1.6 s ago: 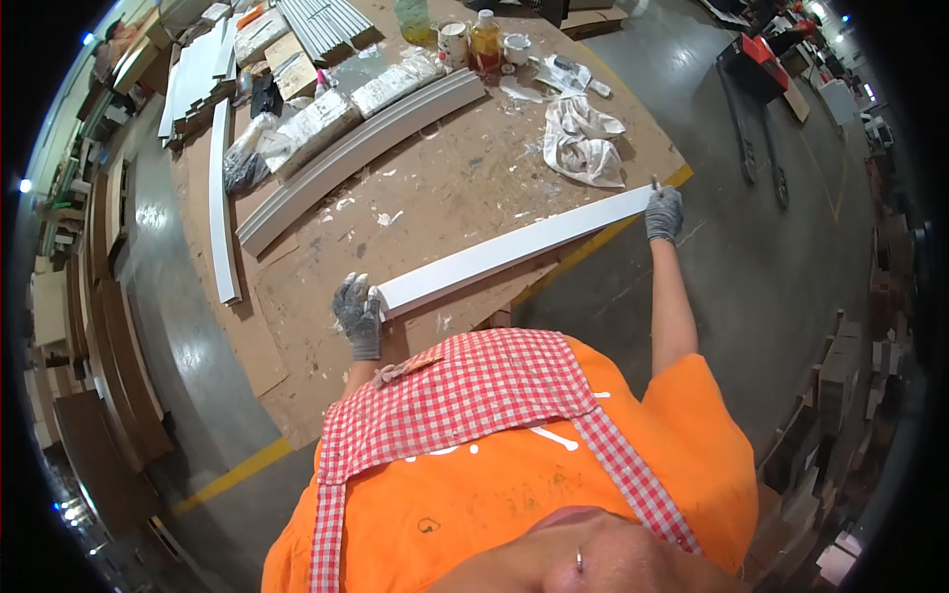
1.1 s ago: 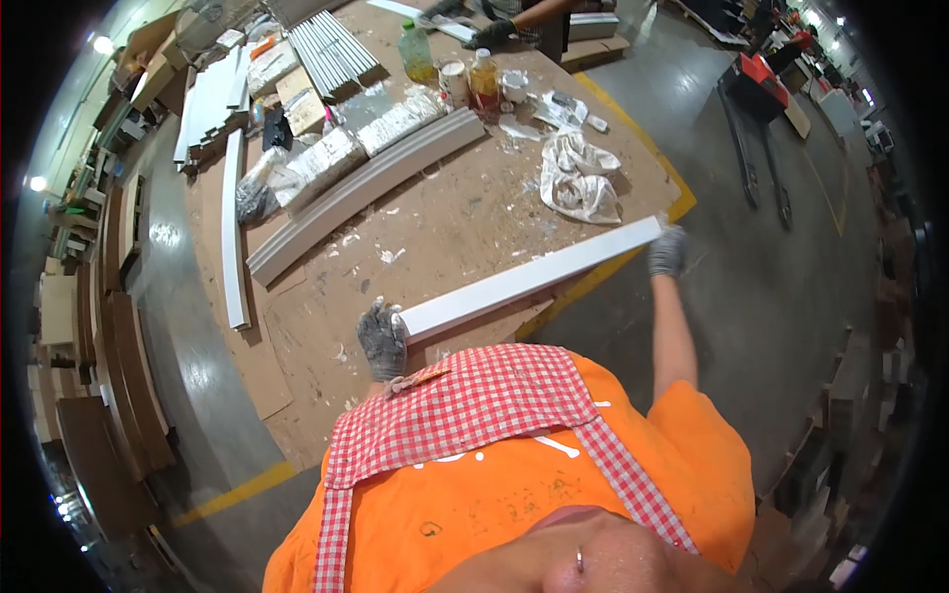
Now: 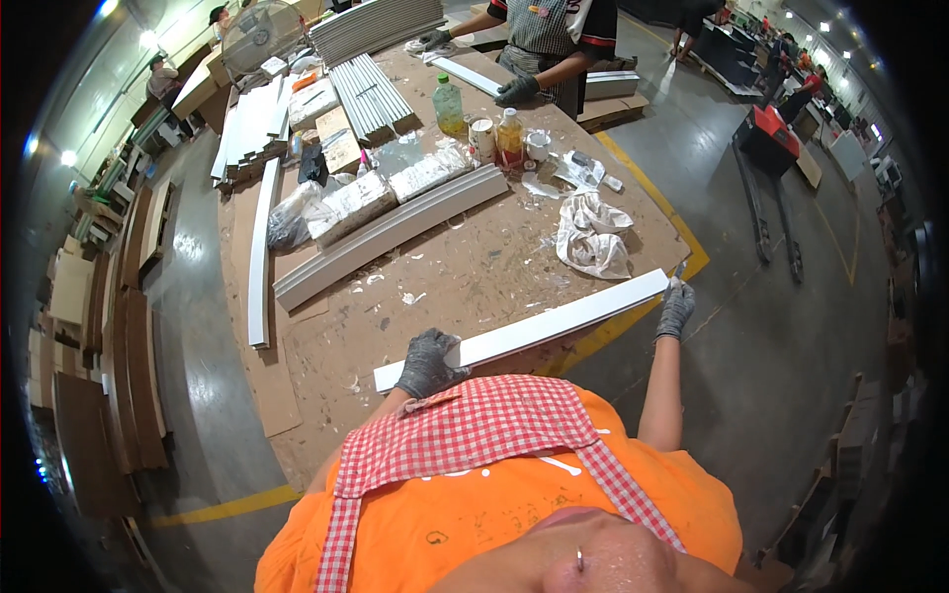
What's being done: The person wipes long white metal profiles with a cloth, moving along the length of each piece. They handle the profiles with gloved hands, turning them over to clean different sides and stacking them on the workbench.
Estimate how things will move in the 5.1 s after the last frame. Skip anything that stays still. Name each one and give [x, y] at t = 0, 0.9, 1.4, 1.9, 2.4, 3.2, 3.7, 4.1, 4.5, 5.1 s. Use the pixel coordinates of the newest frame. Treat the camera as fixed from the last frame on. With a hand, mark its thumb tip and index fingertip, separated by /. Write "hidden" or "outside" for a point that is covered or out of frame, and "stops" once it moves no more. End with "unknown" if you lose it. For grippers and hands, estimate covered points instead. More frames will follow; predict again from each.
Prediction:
long white profile: [534, 329] [403, 292] [395, 257] [397, 248] stops
small metal blade: [681, 271] [590, 286] [588, 284] [588, 284] [586, 282] [587, 282] [586, 282] [586, 278] [541, 286] [387, 375]
left hand: [465, 370]/[454, 342] [356, 353]/[348, 343] [345, 298]/[341, 288] [347, 279]/[338, 275] [352, 279]/[342, 265] [356, 283]/[345, 260] [361, 294]/[348, 279] [422, 387]/[413, 363] [407, 393]/[394, 366] [396, 394]/[379, 370]
right hand: [673, 277]/[672, 281] [591, 290]/[594, 289] [588, 290]/[592, 293] [588, 293]/[592, 295] [587, 292]/[591, 294] [587, 291]/[593, 293] [587, 290]/[592, 293] [588, 286]/[592, 288] [544, 296]/[544, 298] [400, 381]/[406, 376]

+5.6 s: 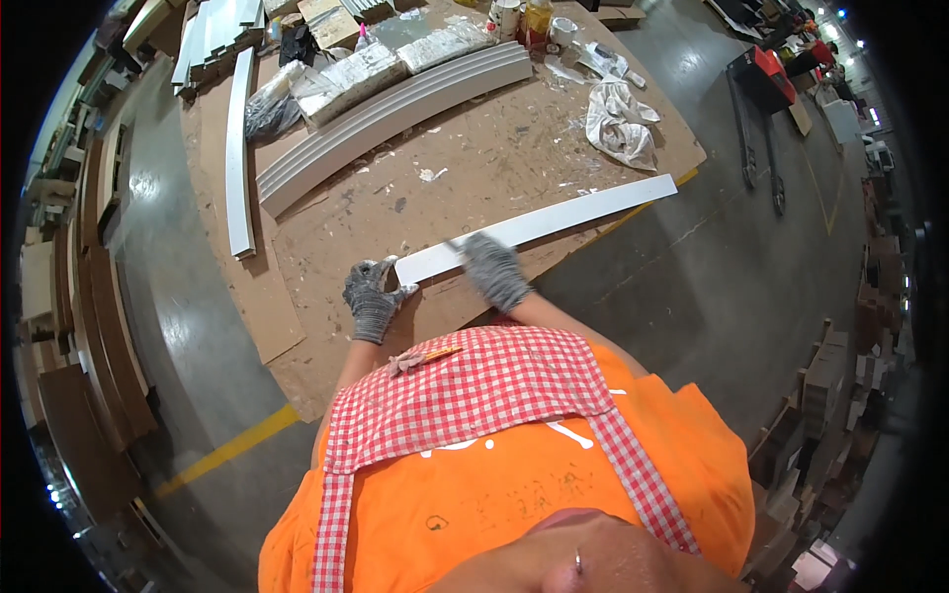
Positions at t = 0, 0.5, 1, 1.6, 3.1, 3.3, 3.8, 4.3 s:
small metal blade: [452, 246] [598, 194] [685, 179] [675, 168] [457, 233] [401, 262] stops
left hand: [411, 290]/[392, 262] [409, 294]/[388, 262] [405, 294]/[385, 263] [403, 296]/[386, 265] [375, 283]/[374, 272] [392, 278]/[389, 267] [396, 284]/[388, 283] [396, 281]/[385, 284]
right hand: [470, 255]/[464, 242] [605, 200]/[608, 199] [680, 185]/[683, 188] [678, 181]/[680, 183] [462, 247]/[466, 245] [418, 270]/[423, 263] [417, 269]/[417, 262] [425, 266]/[425, 259]

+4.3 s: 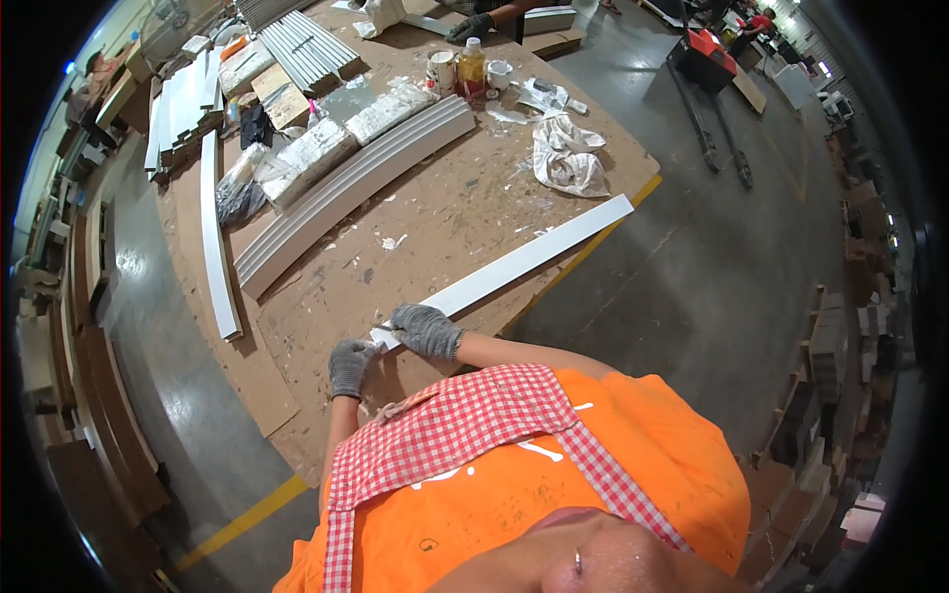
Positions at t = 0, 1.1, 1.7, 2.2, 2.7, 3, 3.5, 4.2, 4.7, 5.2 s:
small metal blade: [383, 328] [627, 205] [629, 200] [620, 182] [576, 197] [527, 221] [483, 279] [431, 301] [541, 235] [615, 192]
left hand: [378, 347]/[369, 350] [374, 340]/[359, 354] [362, 340]/[356, 358] [353, 343]/[353, 364] [347, 337]/[350, 347] [348, 346]/[352, 360] [339, 364]/[345, 373] [385, 362]/[363, 337] [392, 351]/[364, 333] [376, 349]/[363, 338]
right hand: [401, 331]/[401, 323] [624, 209]/[626, 214] [631, 207]/[634, 209] [618, 191]/[623, 193] [579, 209]/[585, 207] [534, 232]/[538, 228] [495, 285]/[496, 277] [443, 309]/[449, 304] [528, 260]/[525, 251] [622, 196]/[626, 197]

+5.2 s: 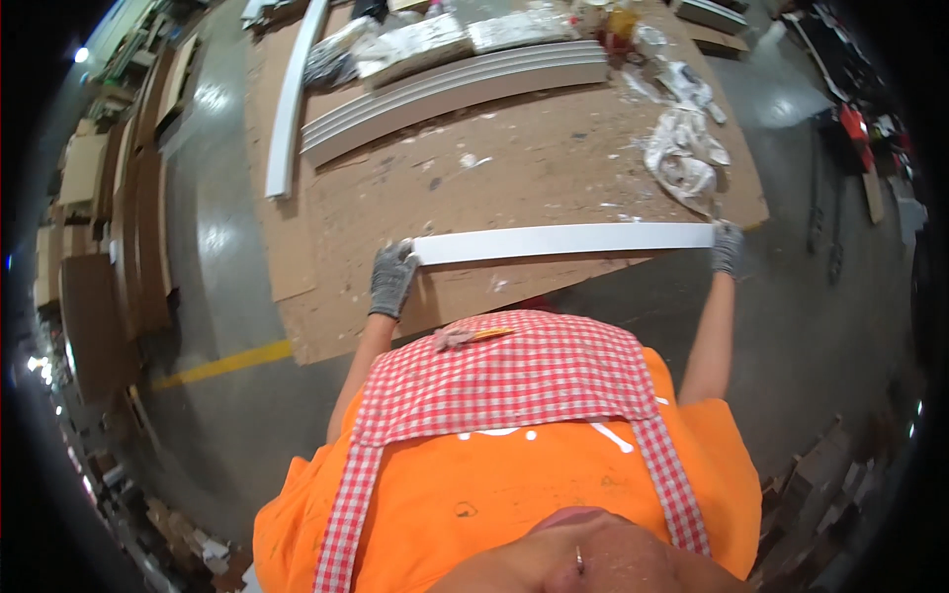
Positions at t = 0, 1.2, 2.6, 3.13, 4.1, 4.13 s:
small metal blade: [715, 213] [744, 221] [603, 197] [513, 214] [479, 235] [495, 230]
left hand: [415, 257]/[407, 241] [405, 249]/[407, 247] [427, 274]/[410, 240] [425, 272]/[413, 242] [430, 266]/[417, 237] [431, 267]/[418, 237]
right hand: [719, 222]/[722, 224] [734, 220]/[731, 223] [605, 210]/[604, 207] [520, 232]/[526, 226] [489, 248]/[496, 244] [504, 244]/[511, 240]

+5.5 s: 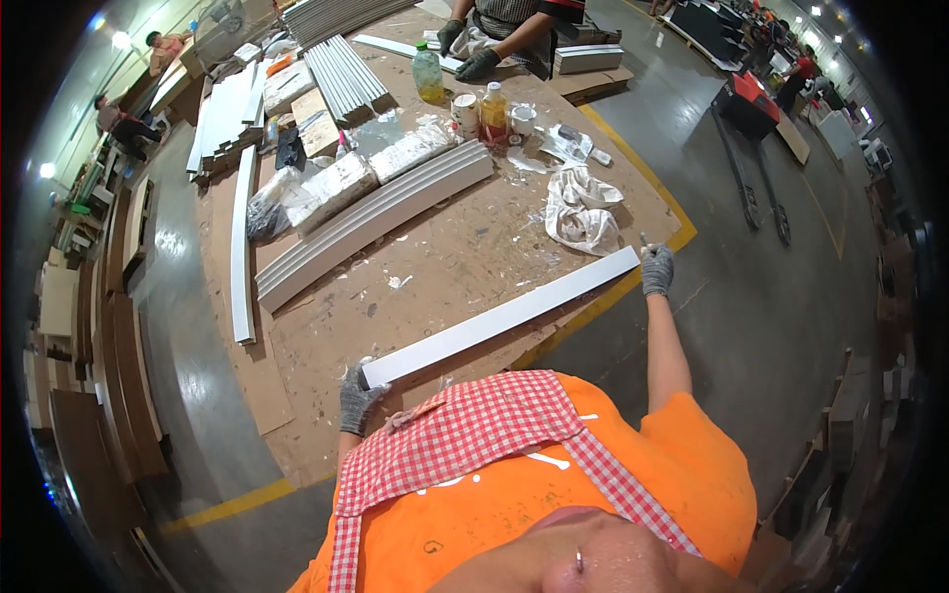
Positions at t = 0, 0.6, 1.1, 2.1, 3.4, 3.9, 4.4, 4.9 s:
small metal blade: [644, 240] [612, 242] [524, 273] [369, 373] [626, 254] [647, 250] [641, 243] [617, 205]
left hand: [386, 385]/[367, 363] [386, 382]/[366, 360] [389, 383]/[369, 358] [389, 377]/[373, 354] [379, 367]/[375, 358] [361, 366]/[368, 361] [358, 365]/[368, 362] [362, 372]/[362, 367]
right hand: [644, 248]/[649, 251] [609, 247]/[613, 247] [523, 277]/[526, 273] [379, 378]/[384, 369] [628, 264]/[628, 267] [645, 255]/[650, 257] [645, 249]/[648, 251] [614, 210]/[619, 210]

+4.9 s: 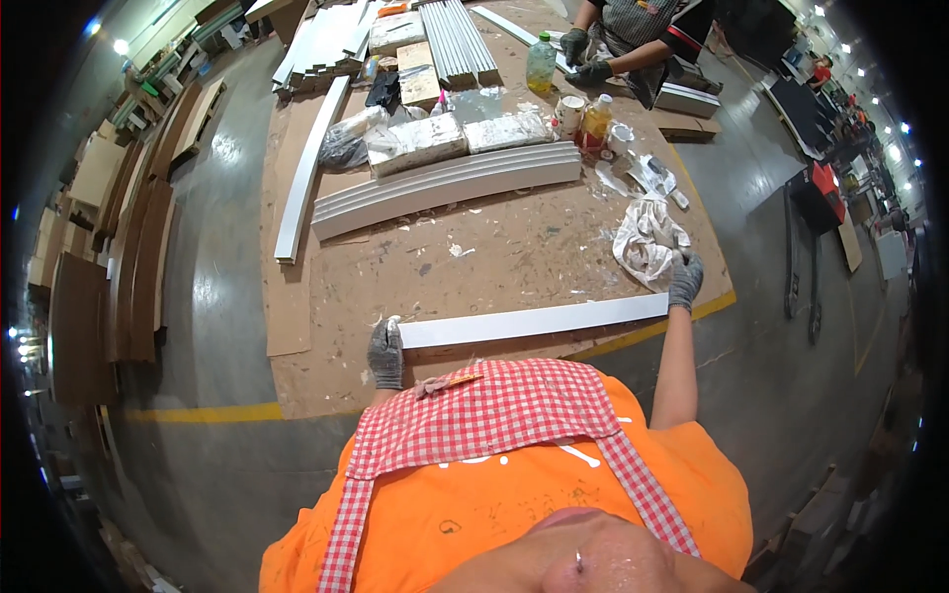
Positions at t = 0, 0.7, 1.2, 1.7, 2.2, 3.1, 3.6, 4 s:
long white profile: [543, 320] [553, 325] [553, 328] [542, 330] [536, 325] [531, 313] [461, 218] [453, 207]
small metal blade: [681, 249] [675, 189] [667, 182] [550, 133] [510, 124] [518, 128] stops
left hand: [392, 326]/[394, 322] [388, 332]/[389, 328] [387, 330]/[390, 327] [390, 331]/[391, 327] [392, 328]/[393, 324] [371, 297]/[375, 302] [313, 259]/[320, 267] [320, 234]/[327, 241]
right hand: [676, 253]/[680, 254] [673, 193]/[676, 193] [669, 188]/[673, 189] [562, 139]/[563, 133] [520, 132]/[518, 126] [557, 324]/[553, 299] [474, 222]/[471, 214] [466, 200]/[457, 193]

